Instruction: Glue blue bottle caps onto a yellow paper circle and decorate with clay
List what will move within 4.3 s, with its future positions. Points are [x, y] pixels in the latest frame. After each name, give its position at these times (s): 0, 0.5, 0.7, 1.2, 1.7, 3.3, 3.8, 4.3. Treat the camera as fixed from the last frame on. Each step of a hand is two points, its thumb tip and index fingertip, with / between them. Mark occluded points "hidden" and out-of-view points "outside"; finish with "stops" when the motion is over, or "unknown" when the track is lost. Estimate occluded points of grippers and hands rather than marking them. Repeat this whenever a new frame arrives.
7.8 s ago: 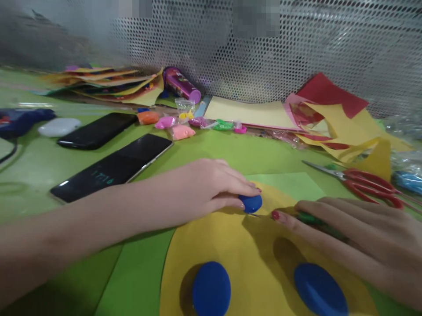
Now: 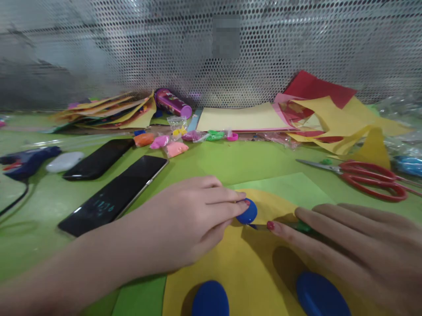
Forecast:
green utility knife: [303, 228] [301, 229] [303, 229] [320, 226] [311, 203] [316, 237] [318, 234] [313, 236]
left hand: [228, 218]/[250, 207] [238, 222]/[249, 210] [240, 222]/[237, 218] [242, 225]/[242, 229] [261, 225]/[250, 223] [237, 218]/[239, 222] [241, 225]/[244, 222] [235, 222]/[237, 219]
right hand: [326, 247]/[277, 225] [326, 245]/[278, 227] [331, 245]/[280, 227] [328, 235]/[286, 216] [315, 198]/[292, 185] [277, 188]/[276, 210] [277, 188]/[280, 209] [278, 188]/[273, 206]

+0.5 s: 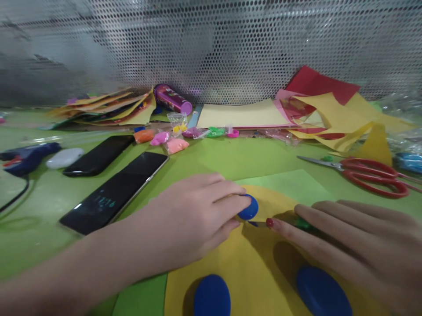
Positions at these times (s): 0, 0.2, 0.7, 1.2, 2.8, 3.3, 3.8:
green utility knife: [303, 225] [305, 225] [323, 221] [313, 199] [318, 232] [320, 230] [315, 232]
left hand: [240, 217]/[250, 206] [242, 217]/[238, 213] [243, 220]/[244, 225] [263, 220]/[251, 219] [238, 214]/[240, 218] [243, 221]/[245, 218] [237, 217]/[238, 215]
right hand: [328, 240]/[280, 222] [333, 240]/[282, 222] [330, 230]/[288, 211] [318, 194]/[295, 181] [279, 184]/[278, 206] [279, 184]/[282, 205] [280, 184]/[275, 203]

